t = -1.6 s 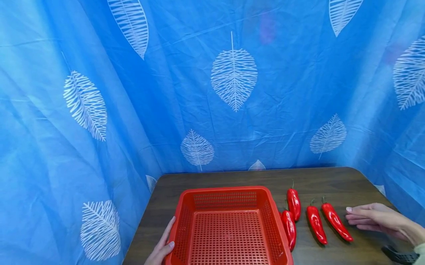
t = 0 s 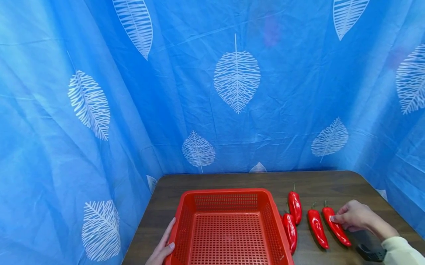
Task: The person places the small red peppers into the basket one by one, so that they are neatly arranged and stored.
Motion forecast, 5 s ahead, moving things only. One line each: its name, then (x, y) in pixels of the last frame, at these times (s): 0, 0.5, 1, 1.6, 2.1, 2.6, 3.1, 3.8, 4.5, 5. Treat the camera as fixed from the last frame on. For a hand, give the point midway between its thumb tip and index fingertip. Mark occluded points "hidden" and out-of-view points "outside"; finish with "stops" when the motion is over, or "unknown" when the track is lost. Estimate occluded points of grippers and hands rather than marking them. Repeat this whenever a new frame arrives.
red pepper: (335, 225) (335, 224) (334, 223) (309, 225) (279, 219) (245, 213) (212, 211) (191, 224) (189, 237) (190, 245)

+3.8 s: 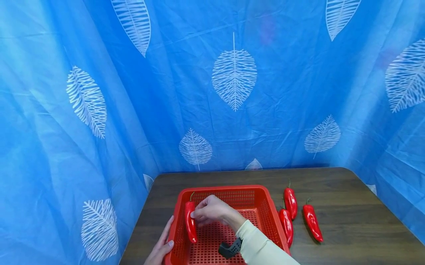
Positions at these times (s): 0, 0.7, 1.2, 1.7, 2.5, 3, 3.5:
red pepper: (191, 221) (189, 233) (190, 241) stops
right hand: (193, 217) (192, 229) (194, 236) (197, 232) (222, 201) (271, 186) (316, 194)

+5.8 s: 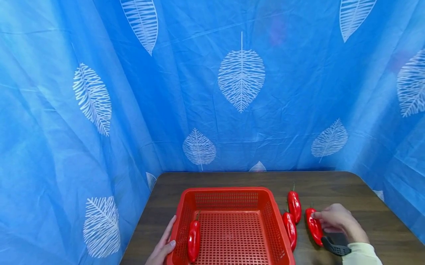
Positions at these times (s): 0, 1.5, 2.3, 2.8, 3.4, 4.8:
red pepper: (314, 227) (241, 203) (207, 219) (207, 235) (209, 241) (209, 239)
right hand: (318, 219) (245, 194) (208, 211) (209, 228) (210, 232) (253, 198)

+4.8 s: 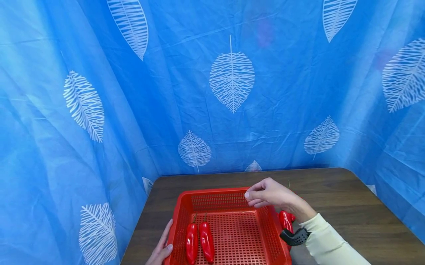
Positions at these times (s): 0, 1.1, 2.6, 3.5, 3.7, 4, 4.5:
red pepper: (290, 204) (290, 204) (290, 204) (296, 196) (291, 199) (280, 205) (250, 211)
right hand: (247, 197) (309, 193) (295, 201) (304, 190) (300, 192) (287, 198) (255, 202)

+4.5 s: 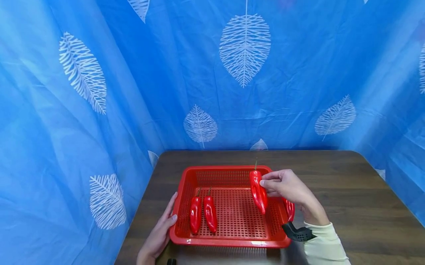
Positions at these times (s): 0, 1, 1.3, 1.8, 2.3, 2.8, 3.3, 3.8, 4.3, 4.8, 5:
red pepper: (258, 191) (222, 204) (222, 206) (222, 212) stops
right hand: (263, 183) (223, 199) (224, 202) (223, 206) (224, 207) (227, 199) (257, 182) (291, 185) (297, 196) (294, 201) (293, 202)

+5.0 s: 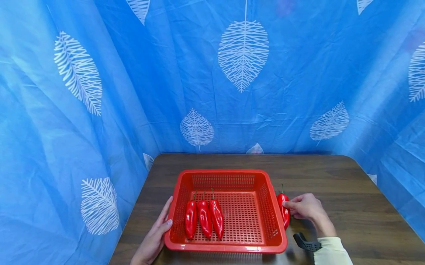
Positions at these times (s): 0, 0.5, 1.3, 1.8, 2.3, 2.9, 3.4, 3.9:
red pepper: (284, 210) (285, 210) (296, 204) (280, 195) (255, 191) (234, 199) (229, 206) (228, 213)
right hand: (288, 207) (289, 206) (303, 196) (285, 186) (259, 182) (236, 192) (232, 200) (231, 207)

